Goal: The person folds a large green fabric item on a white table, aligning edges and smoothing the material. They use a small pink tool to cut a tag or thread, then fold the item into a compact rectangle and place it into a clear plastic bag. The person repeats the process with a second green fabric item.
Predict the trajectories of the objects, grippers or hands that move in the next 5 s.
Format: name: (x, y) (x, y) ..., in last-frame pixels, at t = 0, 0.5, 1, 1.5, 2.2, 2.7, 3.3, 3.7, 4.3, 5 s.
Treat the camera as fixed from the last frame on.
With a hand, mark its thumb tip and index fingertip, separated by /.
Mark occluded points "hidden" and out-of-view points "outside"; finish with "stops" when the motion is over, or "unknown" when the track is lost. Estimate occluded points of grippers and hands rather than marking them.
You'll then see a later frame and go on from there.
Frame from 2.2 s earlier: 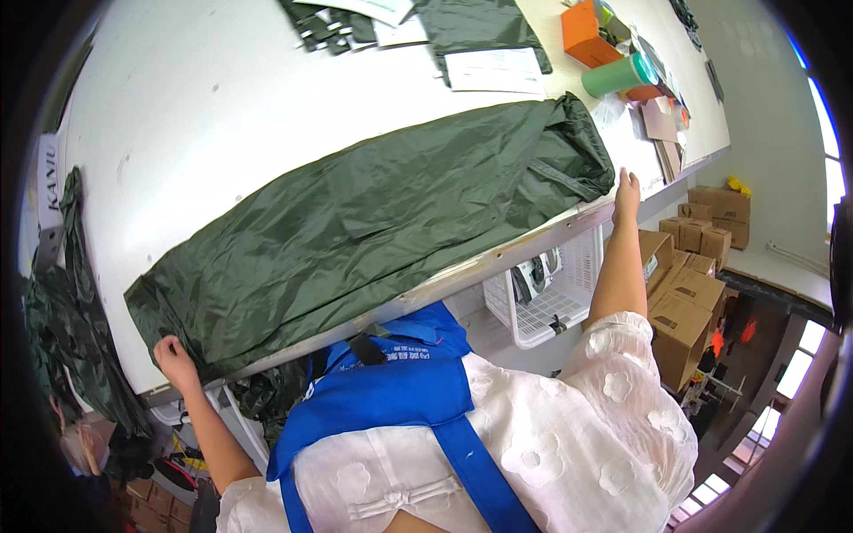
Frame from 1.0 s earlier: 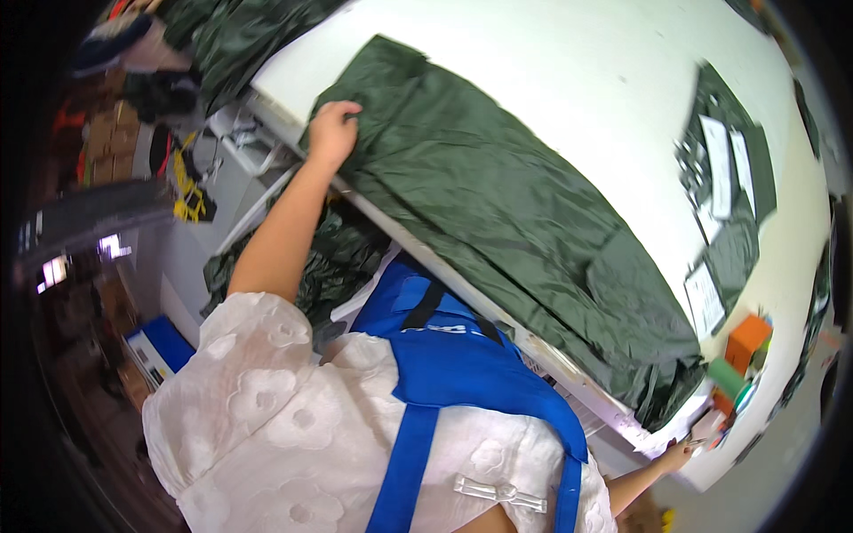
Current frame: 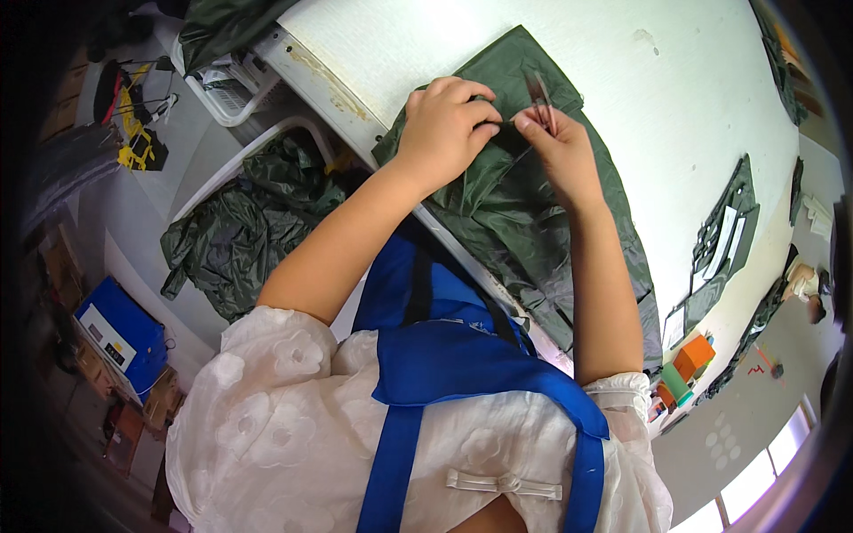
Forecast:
large green rain garment: (533, 213) (524, 205) (516, 208) (521, 210) (518, 192) (519, 175) (631, 241) (621, 259) (584, 253) (582, 260)
pink thread snips: (541, 104) (551, 135) (537, 137) (558, 144) (619, 136) stops
left hand: (487, 131)/(492, 118) (494, 113)/(485, 106) (498, 123)/(500, 116) (506, 128)/(509, 117) (444, 194)/(436, 134) (418, 186)/(435, 158) (565, 237)/(565, 226) (549, 246)/(563, 235) (491, 252)/(512, 234) (506, 240)/(528, 222)
right hand: (519, 120)/(516, 125) (541, 148)/(559, 123) (528, 152)/(549, 128) (553, 153)/(573, 138) (490, 116)/(506, 107) (526, 128)/(538, 120) (681, 294)/(710, 242) (658, 313)/(688, 270) (616, 298)/(621, 294) (592, 299)/(595, 290)

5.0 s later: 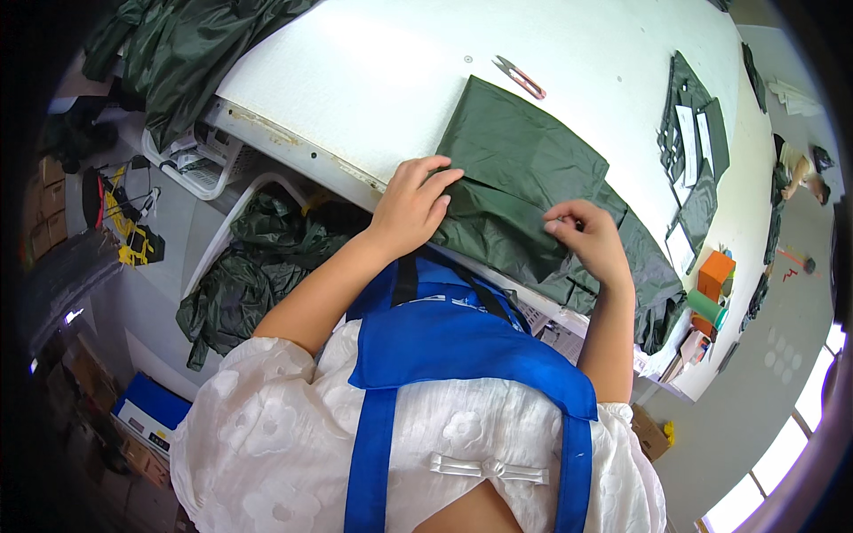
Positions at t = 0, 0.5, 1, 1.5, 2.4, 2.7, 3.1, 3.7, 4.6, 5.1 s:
large green rain garment: (522, 193) (524, 188) (536, 193) (484, 166) (411, 107) (422, 149) (421, 152) (421, 163) (637, 279) (618, 283)
left hand: (444, 201)/(457, 177) (438, 195)/(444, 189) (475, 221)/(499, 191) (399, 56)/(447, 65) (279, 99)/(278, 76) (375, 140)/(376, 119) (360, 197)/(370, 167) (368, 205)/(378, 180) (572, 227)/(576, 196) (565, 256)/(571, 228)
right hand: (550, 228)/(552, 219) (547, 237)/(552, 224) (571, 216)/(588, 217) (491, 95)/(483, 77) (340, 149)/(325, 127) (384, 65)/(390, 64) (417, 87)/(445, 66) (358, 106)/(345, 110) (677, 356)/(682, 357) (640, 342)/(640, 338)

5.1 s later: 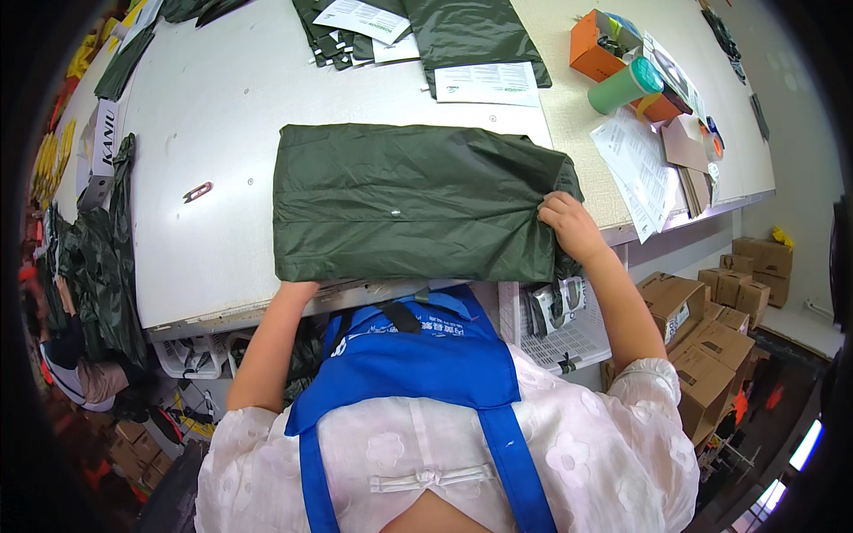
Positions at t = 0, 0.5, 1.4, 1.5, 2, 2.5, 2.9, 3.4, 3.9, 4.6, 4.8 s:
right hand: (552, 220)/(546, 217) (571, 186)/(575, 197) (543, 182)/(542, 178) (541, 177)/(541, 172) (553, 149)/(546, 160) (565, 168)/(565, 176) (577, 164)/(585, 167) (592, 166)/(595, 174) (580, 148)/(594, 150) (560, 161)/(582, 140) (438, 198)/(454, 162)

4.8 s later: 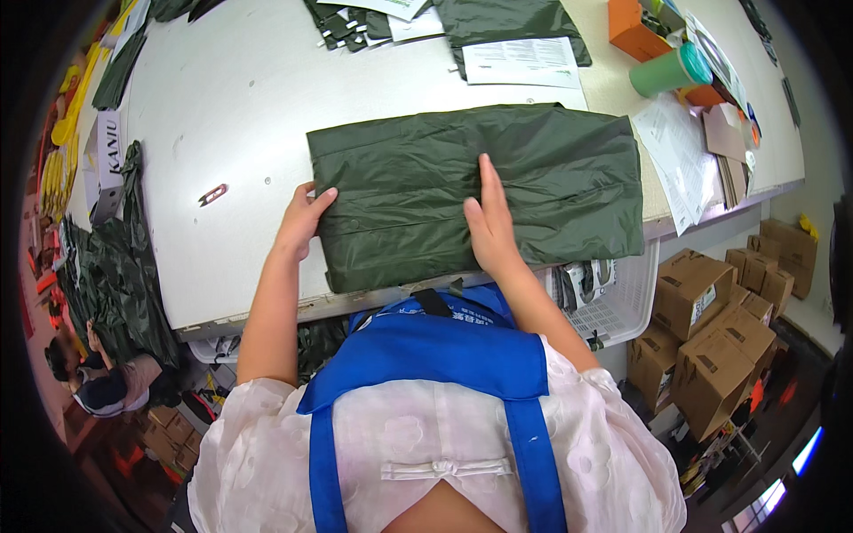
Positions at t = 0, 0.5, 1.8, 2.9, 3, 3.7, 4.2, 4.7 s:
large green rain garment: (469, 193) (579, 182) (448, 182) (419, 188) (401, 191) (390, 252) (435, 234) (463, 222)
green pouch with white leaflet: (513, 32) (513, 32) (513, 32) (513, 32) (513, 32) (513, 32) (513, 32) outside
left hand: (333, 188)/(318, 182) (563, 206)/(549, 134) (407, 237)/(420, 216) (451, 247)/(448, 234) (449, 234)/(452, 224) (365, 225)/(377, 194) (383, 102)/(385, 72) (474, 54)/(487, 44)
right hand: (474, 198)/(490, 157) (545, 172)/(519, 154) (572, 189)/(543, 184) (488, 208)/(484, 169) (457, 250)/(458, 185) (476, 295)/(448, 223) (498, 282)/(487, 232) (512, 279)/(510, 229)

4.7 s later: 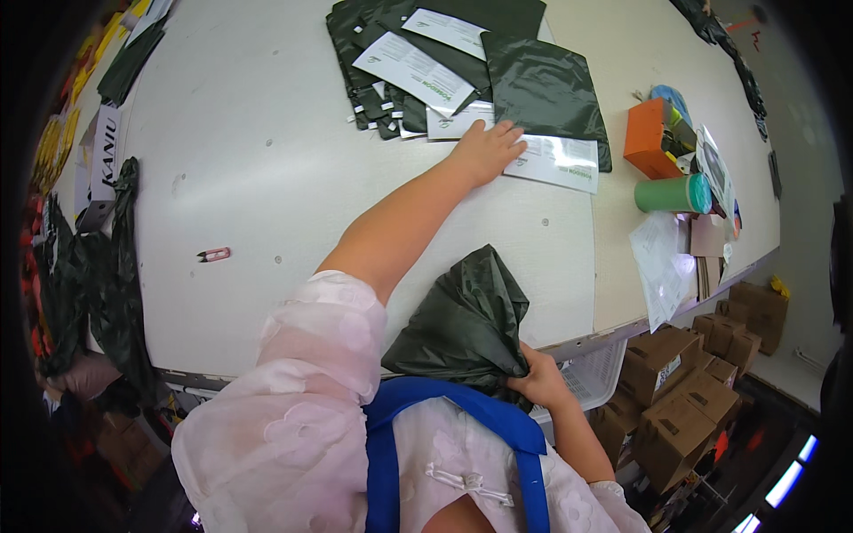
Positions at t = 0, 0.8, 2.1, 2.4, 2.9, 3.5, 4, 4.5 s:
large green rain garment: (467, 326) (471, 306) (409, 340) (449, 304) (432, 396) (515, 278) (487, 271) (541, 264)
green pouch with white leaflet: (549, 107) (356, 283) (314, 275) (350, 244) (393, 249) (397, 212) (389, 273) (409, 272)
left hand: (499, 158)/(513, 149) (377, 353)/(373, 334) (331, 336)/(341, 315) (355, 323)/(350, 314) (385, 383)/(406, 359) (388, 262)/(379, 237) (380, 330)/(341, 293) (380, 324)/(354, 298)
right hand: (506, 382)/(508, 337) (505, 358)/(508, 319) (462, 359)/(445, 318) (485, 342)/(485, 304) (492, 424)/(470, 370) (535, 323)/(539, 298) (500, 293)/(503, 275) (551, 283)/(544, 268)

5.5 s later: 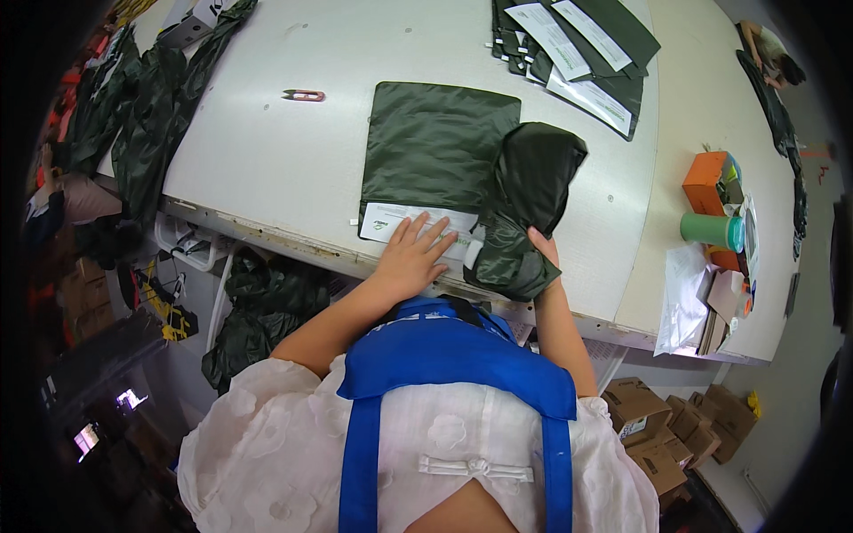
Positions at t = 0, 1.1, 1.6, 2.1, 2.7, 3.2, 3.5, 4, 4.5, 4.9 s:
large green rain garment: (526, 207) (561, 206) (558, 208) hidden hidden hidden hidden hidden hidden hidden
pink thread snips: (304, 95) (304, 95) (304, 95) (304, 95) (264, 163) (303, 158) (355, 162) (445, 219) (468, 231) (466, 239)
left hand: (445, 266)/(455, 232) (496, 251)/(503, 236) (493, 248)/(495, 243) (364, 104)/(353, 83) (303, 137)/(281, 123) (283, 164)/(284, 155) (333, 171)/(343, 160) (435, 234)/(455, 190) (451, 239)/(473, 203) (445, 249)/(468, 213)
right hand: (532, 228)/(520, 214) (566, 237)/(532, 218) (562, 238)/(527, 223) unknown

